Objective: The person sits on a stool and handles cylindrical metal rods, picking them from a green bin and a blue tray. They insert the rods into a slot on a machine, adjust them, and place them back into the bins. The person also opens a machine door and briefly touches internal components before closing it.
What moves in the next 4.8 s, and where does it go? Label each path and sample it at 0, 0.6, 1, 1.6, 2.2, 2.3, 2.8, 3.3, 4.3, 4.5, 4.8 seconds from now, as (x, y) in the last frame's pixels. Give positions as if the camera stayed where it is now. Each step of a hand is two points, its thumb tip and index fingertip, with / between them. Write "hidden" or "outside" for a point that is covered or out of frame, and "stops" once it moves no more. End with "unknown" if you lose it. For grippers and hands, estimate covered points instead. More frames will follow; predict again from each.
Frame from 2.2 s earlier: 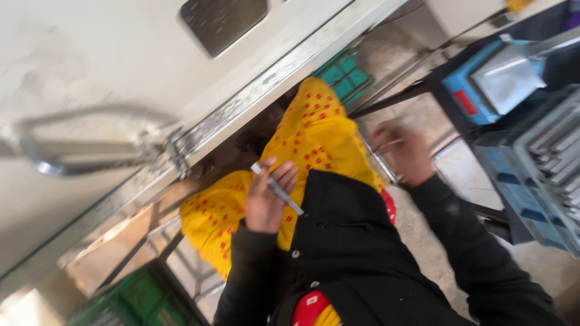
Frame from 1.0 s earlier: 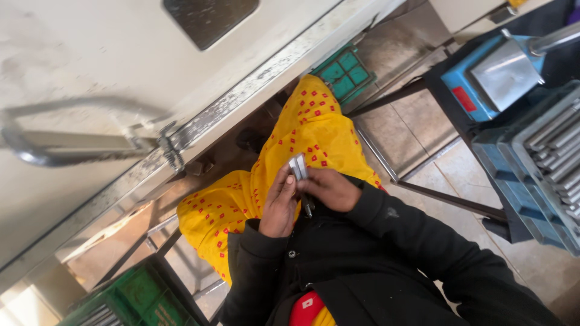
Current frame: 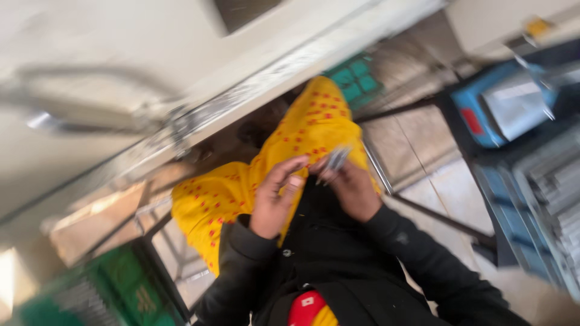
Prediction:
pair of shiny metal rods: (333, 165) (292, 218) (282, 213) (258, 205) (252, 208) (245, 215) outside (142, 299) (145, 292) hidden hidden
left hand: (297, 177)/(303, 161) (279, 228)/(280, 207) (272, 223)/(273, 208) (231, 202)/(240, 187) (231, 208)/(232, 195) (225, 219)/(220, 206) outside (125, 320)/(134, 306) (143, 290)/(139, 296) (129, 301)/(117, 310) (164, 250)/(157, 241)
right hand: (327, 175)/(323, 171) (281, 220)/(281, 208) (281, 216)/(275, 205) (267, 225)/(257, 199) (277, 225)/(257, 202) (280, 235)/(255, 205) (283, 222)/(269, 209) (280, 210)/(268, 198) (280, 228)/(265, 218) (285, 223)/(270, 211) (294, 210)/(283, 196)

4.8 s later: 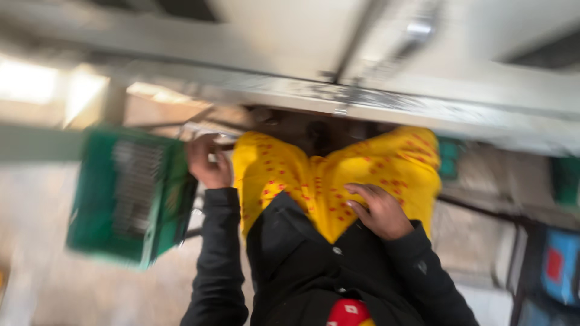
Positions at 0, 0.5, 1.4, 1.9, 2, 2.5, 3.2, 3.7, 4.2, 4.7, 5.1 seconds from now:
dark steel rod with stepped end: hidden hidden outside outside outside (345, 176) (320, 157) (263, 85) outside outside outside
grey steel rod with stepped end: hidden hidden outside outside outside (352, 184) (419, 188) (449, 113) outside outside outside
cream sliding machine door with windows: (208, 34) (208, 34) (208, 34) (208, 34) (208, 34) (208, 34) (208, 34) (208, 34) outside outside outside
left hand: (214, 148)/(216, 136) (315, 129)/(317, 126) (322, 130)/(326, 128) (324, 129)/(328, 128) (325, 129)/(328, 127) (341, 151)/(356, 165) (305, 139)/(323, 132) (267, 55)/outside outside outside outside
right hand: (348, 204)/(347, 187) outside outside outside outside (342, 200)/(339, 186) (398, 192)/(397, 179) (406, 122)/(420, 93) outside outside outside

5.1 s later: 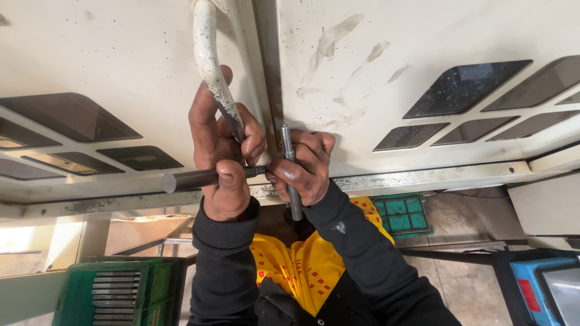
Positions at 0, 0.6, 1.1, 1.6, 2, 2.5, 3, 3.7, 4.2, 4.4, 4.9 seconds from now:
dark steel rod with stepped end: (215, 177) (219, 177) (218, 175) (221, 170) (222, 171) (221, 172) (223, 169) (224, 166) (215, 181) (235, 171) (235, 164)
grey steel rod with stepped end: (291, 173) (290, 173) (290, 172) (291, 168) (290, 168) (290, 169) (291, 167) (291, 165) (293, 173) (290, 180) (281, 188)
cream sliding machine door with windows: (131, 95) (143, 102) (161, 88) (174, 91) (174, 97) (175, 96) (183, 93) (184, 93) (140, 145) (138, 181) (136, 188)
left hand: (225, 171)/(220, 81) (231, 166)/(220, 84) (236, 168)/(212, 85) (239, 164)/(207, 80) (241, 167)/(209, 81) (242, 168)/(209, 84) (242, 170)/(208, 83) (243, 167)/(208, 83) (254, 158)/(216, 108) (262, 148)/(236, 115) (264, 155)/(249, 127)
right hand: (266, 166)/(272, 166) (266, 169)/(270, 166) (265, 165)/(269, 163) (264, 161)/(269, 160) (266, 161)/(270, 161) (265, 163)/(270, 161) (265, 161)/(271, 160) (265, 161)/(271, 158) (270, 178)/(275, 162) (273, 199)/(284, 171) (254, 178)/(269, 163)

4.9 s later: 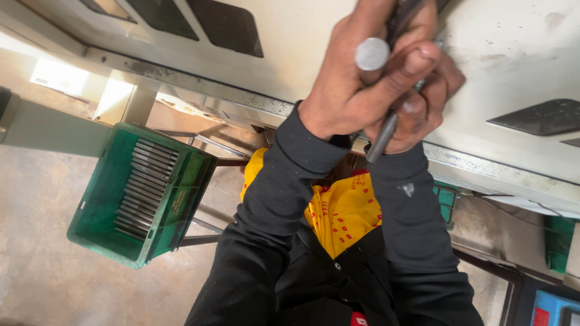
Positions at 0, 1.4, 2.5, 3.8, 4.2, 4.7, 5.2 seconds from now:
dark steel rod with stepped end: (372, 60) (430, 57) (437, 66) hidden hidden (431, 64) (423, 61)
grey steel rod with stepped end: (395, 116) (403, 133) (410, 137) (430, 132) (433, 127) (441, 124) (412, 139)
cream sliding machine door with windows: (245, 41) (276, 48) (274, 37) (273, 22) (270, 25) (266, 30) (256, 30)
left hand: (422, 61)/(424, 11) (446, 72)/outside (457, 81)/outside (468, 80)/(468, 57) (460, 75)/(462, 57) (451, 76)/(460, 52) (446, 73)/(454, 29)
right hand: (364, 93)/(401, 79) (395, 77)/(437, 72) (408, 93)/(448, 81) (415, 95)/(437, 80) (421, 91)/(439, 78) (393, 81)/(403, 86) (397, 108)/(416, 85)

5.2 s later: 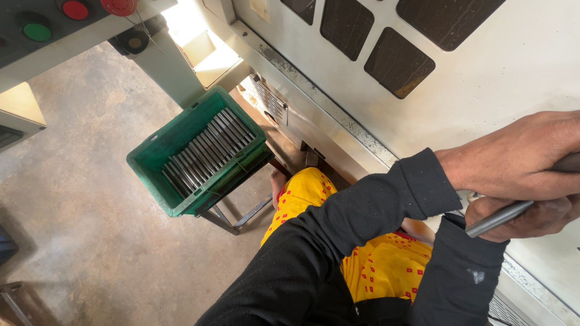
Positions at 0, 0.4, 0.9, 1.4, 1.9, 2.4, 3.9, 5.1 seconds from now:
left hand: outside (578, 180)/outside outside (578, 181)/outside (575, 179)/outside (577, 179)/outside outside (575, 179)/outside
right hand: (503, 186)/(530, 177) (503, 190)/(525, 176) (509, 194)/(529, 177) (512, 190)/(529, 180) (508, 184)/(523, 177) (511, 185)/(529, 177) (488, 207)/(541, 178) (492, 205)/(528, 173)

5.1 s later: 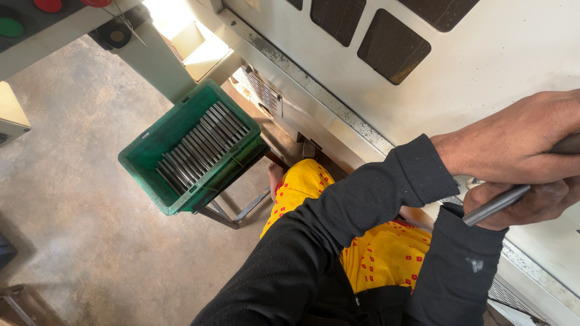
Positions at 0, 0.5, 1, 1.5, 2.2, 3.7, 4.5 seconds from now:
dark steel rod with stepped end: (565, 145) (567, 147) (569, 146) (570, 145) (578, 120) (455, 44) (422, 15)
grey steel rod with stepped end: (498, 204) (500, 206) (500, 205) (501, 205) (520, 192) (528, 191) (529, 189)
cream sliding machine door with windows: (421, 53) (423, 54) (424, 54) (426, 54) (424, 57) (366, 26) (345, 19)
left hand: outside outside outside outside outside (499, 58)/outside (471, 25)/(462, 27)
right hand: (495, 192)/(533, 159) (505, 184)/(550, 158) (491, 191)/(550, 182) (494, 191)/(556, 157) (506, 179)/(525, 162) (521, 168)/(516, 167) (523, 165)/(515, 164)

